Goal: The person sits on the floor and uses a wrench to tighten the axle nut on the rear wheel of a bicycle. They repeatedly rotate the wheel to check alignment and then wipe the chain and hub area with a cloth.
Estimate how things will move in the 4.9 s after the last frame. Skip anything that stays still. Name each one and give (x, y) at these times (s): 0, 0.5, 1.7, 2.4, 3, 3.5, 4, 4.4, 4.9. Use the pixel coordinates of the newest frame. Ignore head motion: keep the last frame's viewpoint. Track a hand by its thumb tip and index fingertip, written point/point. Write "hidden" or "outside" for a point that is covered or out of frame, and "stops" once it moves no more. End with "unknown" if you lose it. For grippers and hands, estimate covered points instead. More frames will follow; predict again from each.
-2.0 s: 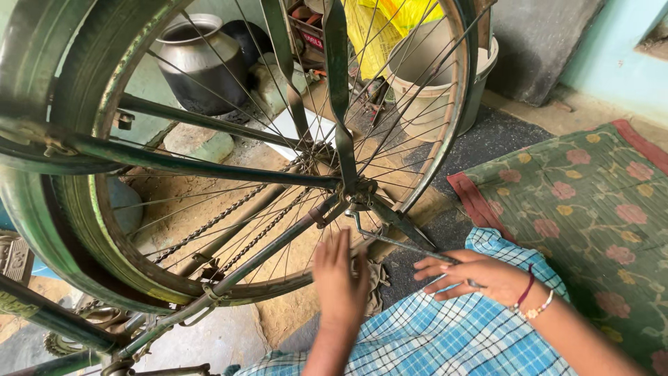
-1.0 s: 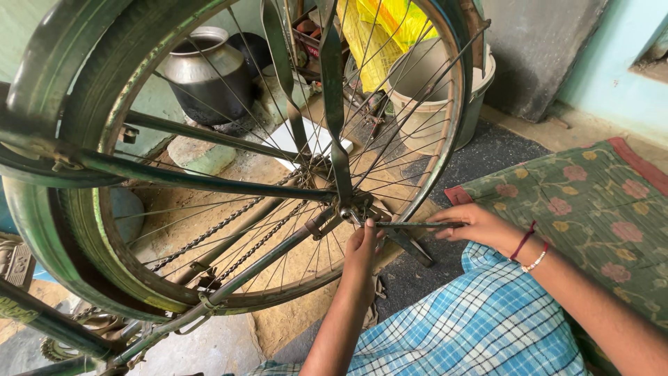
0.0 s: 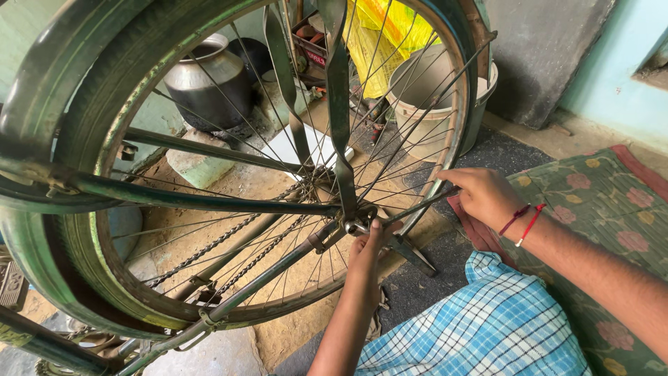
bent metal socket wrench: (416, 207) (414, 204) (393, 244) (386, 249) (375, 257) (341, 280) (365, 264) (414, 215) (413, 195)
left hand: (373, 222)/(395, 230) (376, 224)/(398, 230) (227, 242)/(210, 220) stops
right hand: (461, 189)/(439, 171) (458, 183)/(435, 168) (419, 255)/(420, 256) (405, 275)/(396, 262) (385, 294)/(376, 280) (304, 342)/(303, 324) (348, 326)/(345, 316) (468, 206)/(457, 189) (478, 166)/(448, 139)

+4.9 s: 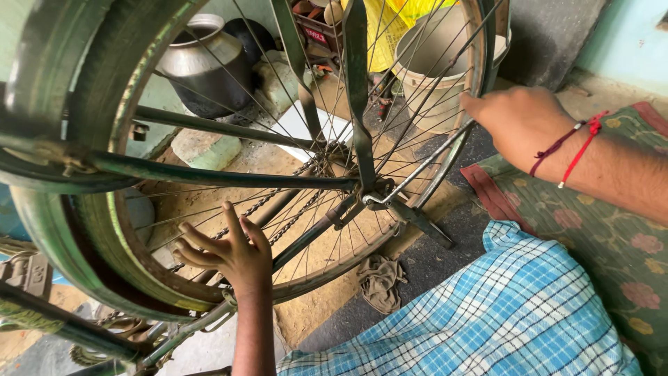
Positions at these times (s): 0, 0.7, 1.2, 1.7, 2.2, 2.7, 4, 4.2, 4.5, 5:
bent metal socket wrench: (430, 160) (394, 232) (346, 261) (315, 229) (391, 167) (377, 181) (421, 172) (428, 169) (431, 165) (426, 172)
right hand: (498, 124)/(465, 97) (404, 276)/(398, 257) (302, 330)/(309, 295) (297, 223)/(292, 239) (459, 110)/(446, 125) (399, 113)/(385, 66) (463, 142)/(436, 142) (468, 153)/(448, 150) (486, 145)/(473, 146) (482, 150)/(481, 146)

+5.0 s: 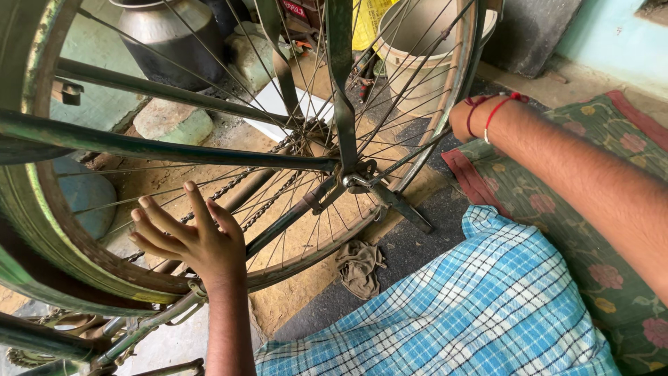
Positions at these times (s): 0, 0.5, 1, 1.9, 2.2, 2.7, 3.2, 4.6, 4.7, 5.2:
bent metal socket wrench: (411, 156) (411, 162) (401, 180) (399, 193) (400, 189) (400, 188) (399, 199) (509, 215) (510, 217) (472, 227)
right hand: (470, 134)/(468, 129) (452, 148)/(448, 145) (440, 174)/(435, 171) (428, 204)/(431, 207) (431, 197)/(430, 196) (433, 196)/(427, 194) (419, 209)/(417, 202) (528, 199)/(529, 198) (527, 211)/(529, 208) (472, 236)/(473, 231)

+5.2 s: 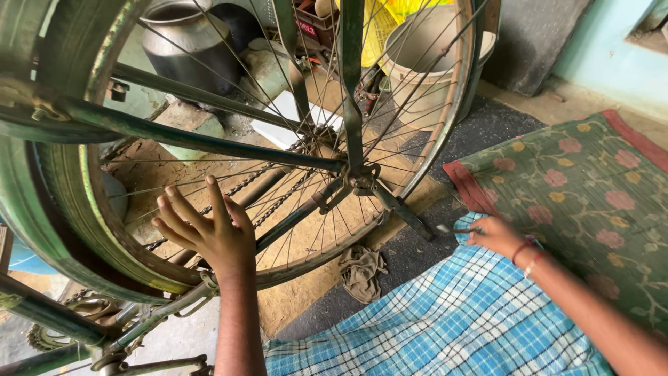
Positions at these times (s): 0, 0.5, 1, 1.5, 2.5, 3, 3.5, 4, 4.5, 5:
bent metal socket wrench: (469, 231) (453, 244) (442, 245) (440, 223) (432, 170) (428, 159) (413, 150) (408, 143) stops
left hand: (222, 199)/(208, 176) (267, 242)/(260, 215) (394, 243)/(378, 213) (383, 221)/(383, 190) (363, 191)/(378, 161) (353, 201)/(371, 151) (363, 190)/(347, 159) (357, 189)/(311, 150) (355, 195)/(315, 157) (222, 211)/(183, 198)
right hand: (468, 239)/(469, 235) (473, 258)/(463, 242) (482, 254)/(454, 240) (477, 231)/(448, 218) (484, 143)/(450, 147) (481, 120)/(447, 125) (471, 88)/(446, 98) (459, 75)/(437, 86) (455, 74)/(431, 94) (461, 64)/(454, 65)

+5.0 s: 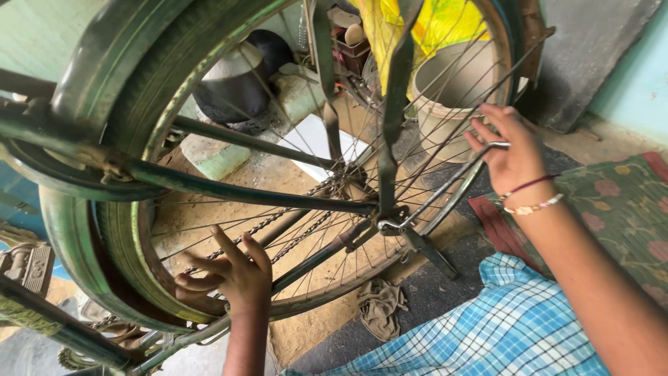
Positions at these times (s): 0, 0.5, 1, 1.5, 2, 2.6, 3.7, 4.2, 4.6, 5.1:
bent metal socket wrench: (444, 188) (447, 181) (353, 229) (385, 263) (401, 254) (402, 255) (422, 244) (447, 190) (351, 272) (362, 282)
right hand: (506, 113)/(498, 113) (492, 123)/(497, 83) (302, 206)/(267, 196) (341, 306)/(338, 293) (398, 298)/(383, 287) (410, 306)/(399, 303) (438, 261)/(454, 268) (499, 143)/(500, 103) (271, 321)/(245, 321) (326, 368)/(309, 363)

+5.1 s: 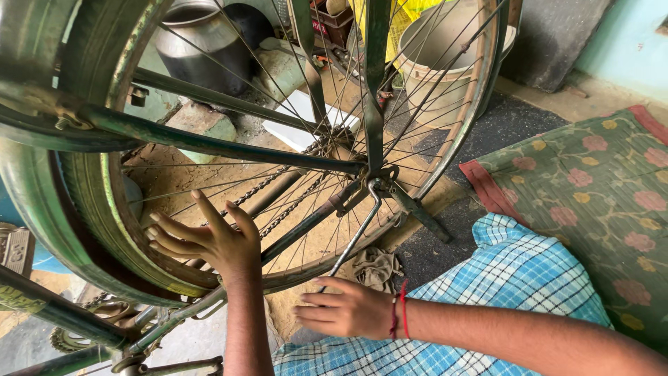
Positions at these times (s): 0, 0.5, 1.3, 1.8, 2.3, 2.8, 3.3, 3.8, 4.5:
bent metal socket wrench: (353, 242) (402, 212) (384, 222) (406, 207) (439, 145) (337, 194) (441, 151) (337, 242) (498, 226)
right hand: (321, 327)/(304, 322) (413, 249)/(403, 248) (393, 252)/(390, 240) (422, 225)/(423, 225) (494, 112)/(520, 67) (333, 206)/(323, 185) (448, 203)/(454, 174) (451, 206)/(468, 172) (452, 207)/(464, 173)

